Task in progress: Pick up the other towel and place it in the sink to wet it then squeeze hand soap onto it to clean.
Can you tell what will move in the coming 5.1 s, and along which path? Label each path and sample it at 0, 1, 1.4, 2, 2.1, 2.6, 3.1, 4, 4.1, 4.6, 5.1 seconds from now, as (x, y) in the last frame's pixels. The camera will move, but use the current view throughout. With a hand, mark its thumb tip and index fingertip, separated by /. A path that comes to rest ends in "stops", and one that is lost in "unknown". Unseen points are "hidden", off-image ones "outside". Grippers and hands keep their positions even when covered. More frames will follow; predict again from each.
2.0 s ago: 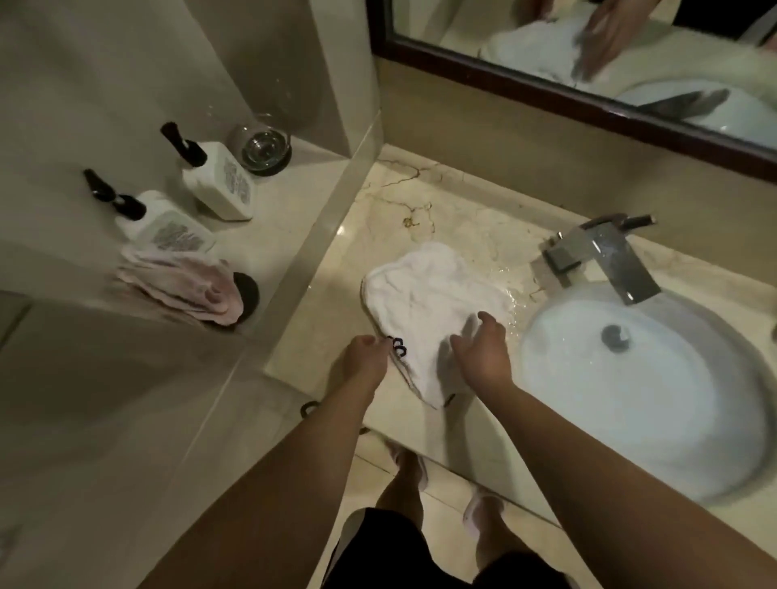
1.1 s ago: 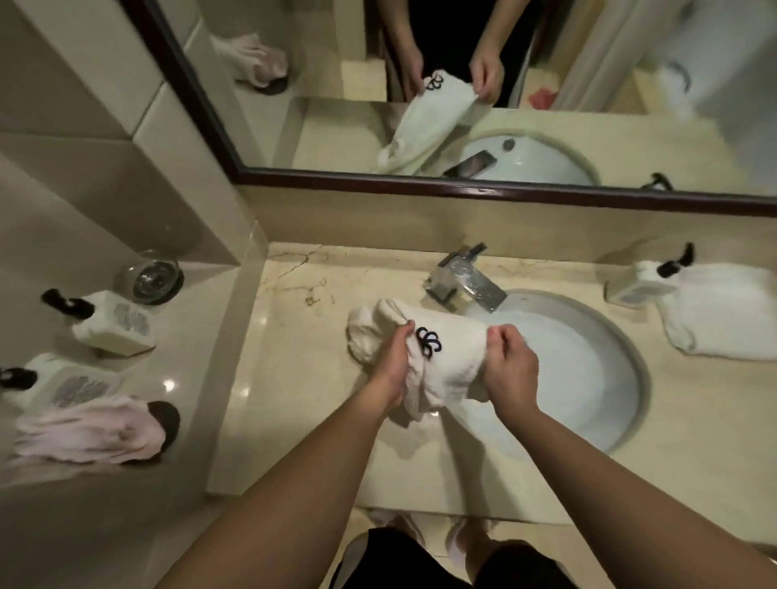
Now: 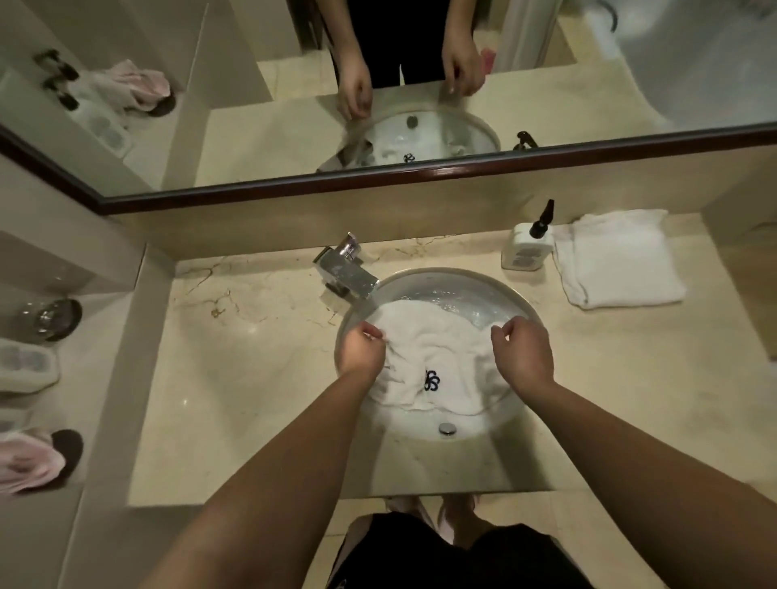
white towel with black flower emblem: (433, 358) (415, 339) stops
white soap bottle with black pump: (527, 245) (527, 245) (529, 248) (498, 294) (486, 301) (436, 351) (417, 366) (516, 349) (514, 335) (538, 260) (538, 240)
left hand: (369, 343)/(381, 339) (509, 269)/(502, 244) (529, 268)/(516, 233) (501, 308)/(489, 290) (486, 325)/(476, 312) (446, 394)/(430, 370) (430, 400)/(416, 372) (509, 381)/(501, 344) (505, 361)/(496, 325) (535, 257)/(526, 242) (516, 249)/(510, 232)
right hand: (500, 326)/(503, 344) (550, 255)/(567, 242) (536, 255)/(543, 242) (491, 298)/(507, 270) (470, 316)/(499, 270) (415, 368)/(442, 296) (401, 369)/(411, 315) (511, 340)/(546, 311) (523, 329)/(529, 315) (545, 257)/(549, 246) (545, 250)/(563, 230)

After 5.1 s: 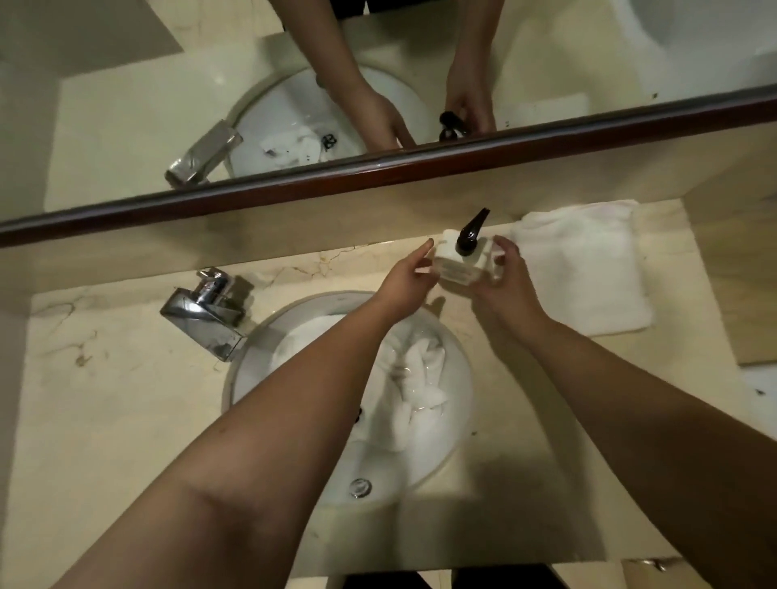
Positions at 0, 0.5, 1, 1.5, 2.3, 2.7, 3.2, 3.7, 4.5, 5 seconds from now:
white towel with black flower emblem: (388, 386) (355, 380) (364, 376) (351, 377) (346, 374) (354, 374) (344, 391) (342, 399) (355, 446) (356, 467)
left hand: (433, 272)/(430, 243) (319, 395)/(320, 408) (325, 424)/(322, 427) (283, 380)/(289, 388) (301, 381)/(302, 379) (297, 395)/(293, 404) (264, 400)/(284, 395) (246, 415)/(258, 419) (269, 430)/(288, 430) (286, 387)/(336, 394)
right hand: (464, 280)/(491, 247) (400, 411)/(406, 421) (389, 422)/(410, 416) (410, 389)/(406, 389) (382, 394)/(394, 405) (378, 404)/(397, 415) (387, 418)/(383, 427) (376, 448)/(380, 435) (398, 430)/(396, 427) (304, 390)/(305, 442)

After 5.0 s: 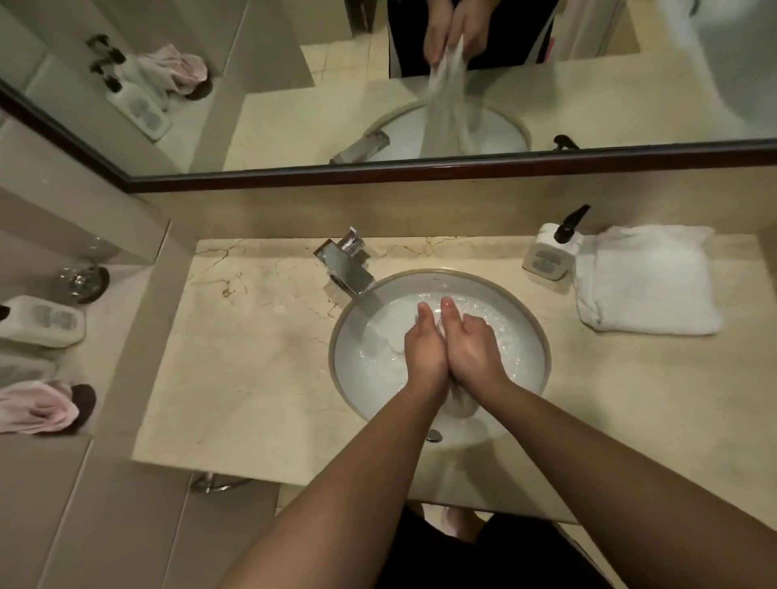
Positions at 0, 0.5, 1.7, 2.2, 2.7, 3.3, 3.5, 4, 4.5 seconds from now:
white towel with black flower emblem: (454, 389) (444, 372) (436, 359) (435, 350) (446, 362) (438, 366) (422, 374) (437, 366) (432, 356)
left hand: (424, 302)/(453, 321) (432, 312)/(449, 331) (403, 297)/(426, 311) (404, 315)/(432, 337) (436, 320)/(452, 337) (422, 309)/(436, 328) (400, 309)/(417, 326) (413, 303)/(429, 324) (403, 321)/(398, 339)
right hand: (447, 298)/(438, 339) (437, 301)/(430, 323) (441, 295)/(441, 314) (440, 297)/(448, 319) (448, 302)/(444, 333) (439, 304)/(434, 336) (421, 317)/(419, 348) (439, 295)/(431, 321) (459, 330)/(461, 336)

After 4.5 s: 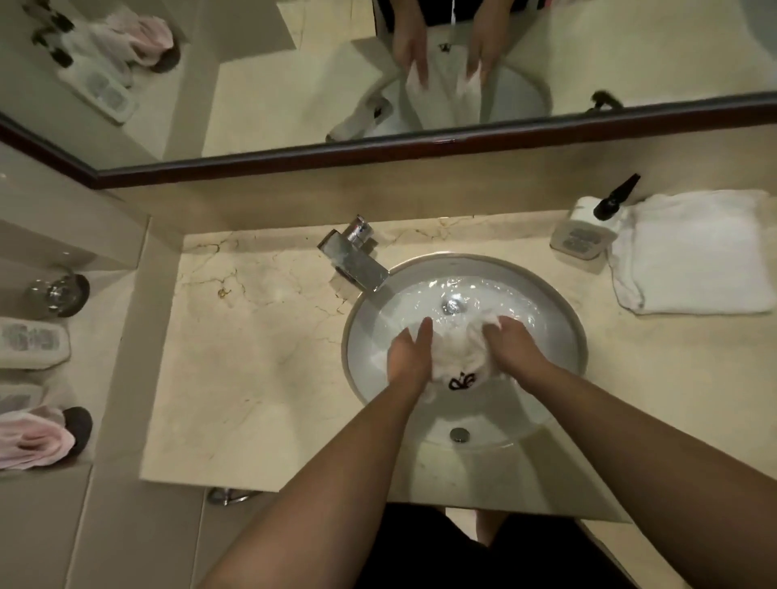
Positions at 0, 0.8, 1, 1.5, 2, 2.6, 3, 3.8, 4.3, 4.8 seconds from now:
white towel with black flower emblem: (460, 355) (451, 361) (453, 370) (459, 367) (468, 384) (485, 388) (477, 390) (446, 392) (455, 389) (463, 374)
left hand: (427, 319)/(420, 337) (433, 355)/(419, 371) (411, 343)/(412, 350) (402, 340)/(413, 358) (421, 345)/(424, 362) (389, 342)/(407, 350) (430, 359)/(462, 382) (409, 306)/(436, 329) (427, 300)/(454, 325) (437, 300)/(459, 319)
right hand: (489, 325)/(489, 329) (484, 358)/(503, 357) (486, 364)/(501, 376) (509, 352)/(511, 354) (525, 348)/(514, 361) (563, 364)/(544, 368) (512, 344)/(503, 356) (434, 307)/(434, 343) (452, 298)/(446, 334) (464, 293)/(452, 320)

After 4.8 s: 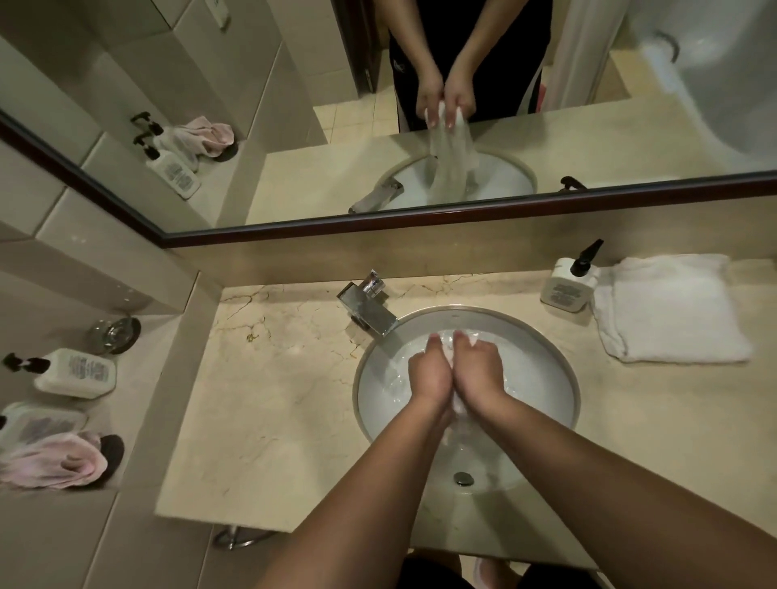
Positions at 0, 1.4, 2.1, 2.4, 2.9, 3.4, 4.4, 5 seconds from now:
white towel with black flower emblem: (458, 403) (460, 408) (460, 399) (452, 409) (464, 403) (464, 420) (475, 402) (453, 390)
left hand: (435, 338)/(454, 356) (434, 330)/(450, 348) (434, 326)/(451, 343) (426, 333)/(446, 350) (430, 331)/(449, 351) (433, 339)/(453, 357) (451, 326)/(469, 345) (440, 319)/(459, 337)
right hand: (457, 331)/(448, 355) (454, 336)/(450, 360) (450, 320)/(445, 347) (444, 332)/(439, 358) (456, 322)/(449, 345) (456, 334)/(451, 361) (472, 318)/(465, 343) (459, 318)/(451, 342)

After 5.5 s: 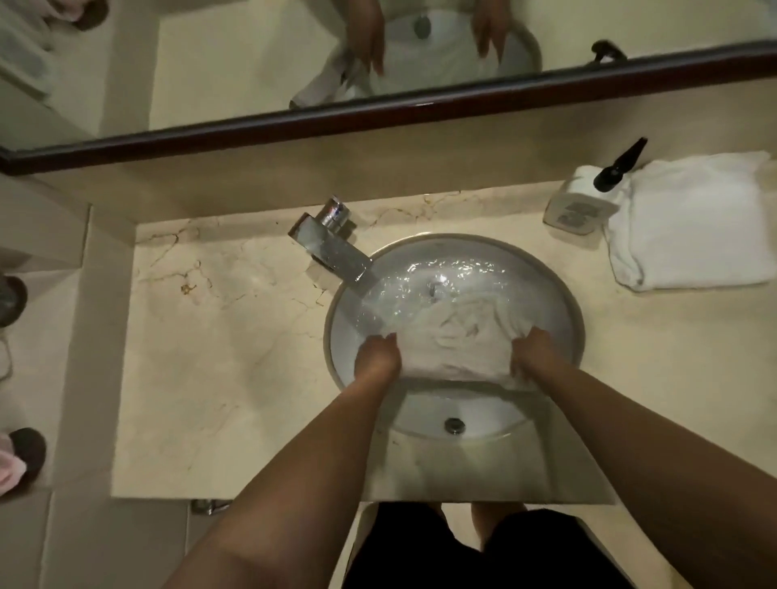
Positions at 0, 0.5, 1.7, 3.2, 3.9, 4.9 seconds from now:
left hand: (389, 335)/(386, 347) (417, 339)/(404, 333) (399, 312)/(410, 315) (431, 272)/(442, 300) (426, 260)/(456, 293) (441, 286)/(464, 313)
right hand: (517, 348)/(525, 348) (487, 321)/(515, 316) (539, 303)/(518, 317) (479, 264)/(476, 322) (449, 268)/(445, 302) (463, 260)/(452, 292)

